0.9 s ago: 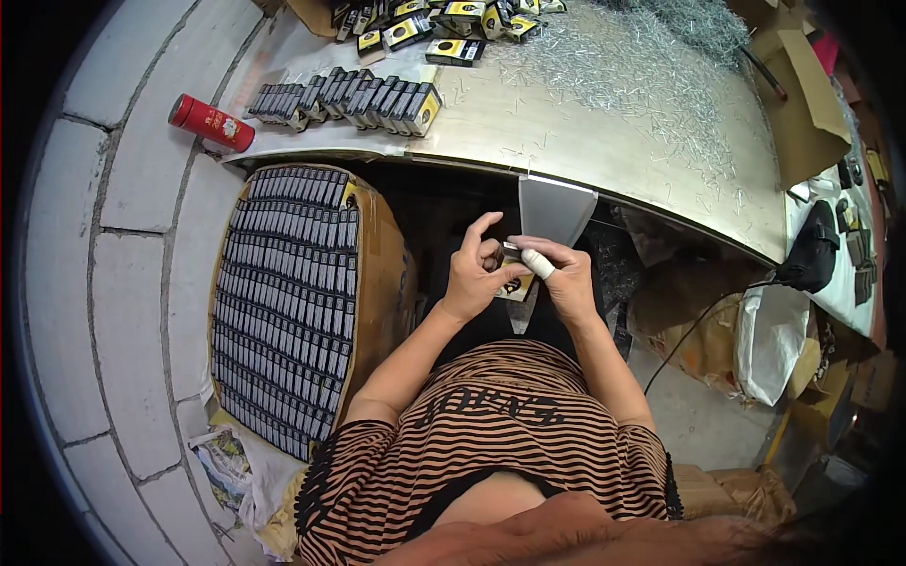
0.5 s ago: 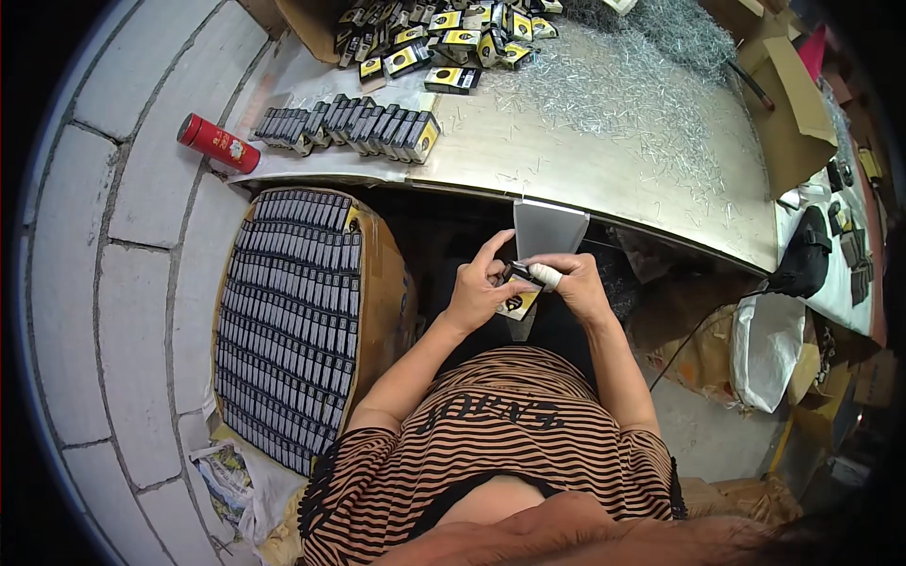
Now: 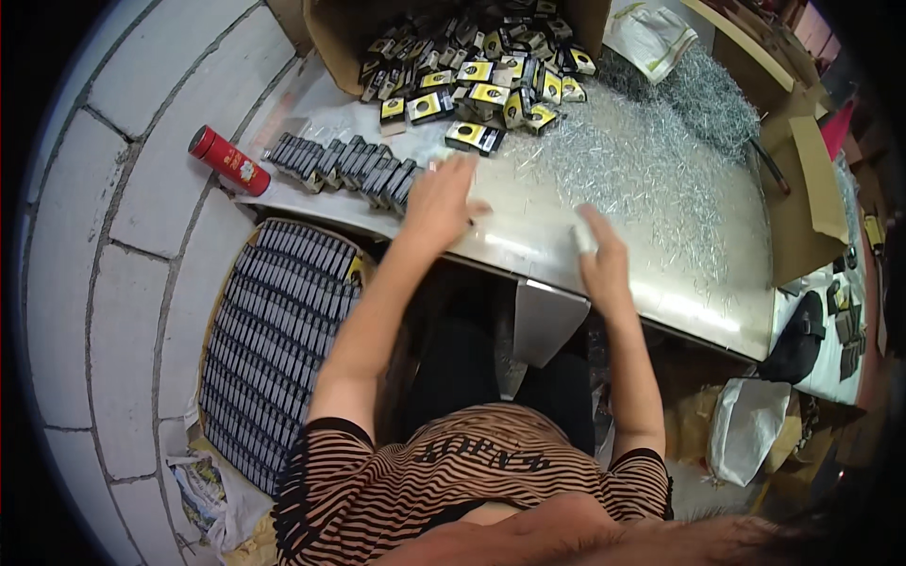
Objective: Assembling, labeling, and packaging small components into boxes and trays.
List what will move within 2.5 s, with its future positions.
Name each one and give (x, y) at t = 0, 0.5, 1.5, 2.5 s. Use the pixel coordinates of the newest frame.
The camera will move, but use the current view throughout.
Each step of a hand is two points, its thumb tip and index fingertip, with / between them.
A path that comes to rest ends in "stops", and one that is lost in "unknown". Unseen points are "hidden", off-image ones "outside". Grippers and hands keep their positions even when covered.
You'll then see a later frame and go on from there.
small black and yellow box: (481, 296) (450, 218) stops
small black and yellow box: (473, 137) (495, 145) (510, 370) (504, 406)
left hand: (489, 204)/(482, 167) (505, 174)/(496, 157) (521, 378)/(527, 363) (509, 392)/(506, 368)
right hand: (577, 232)/(583, 206) (615, 274)/(615, 244) (538, 374)/(524, 360) (522, 378)/(509, 354)

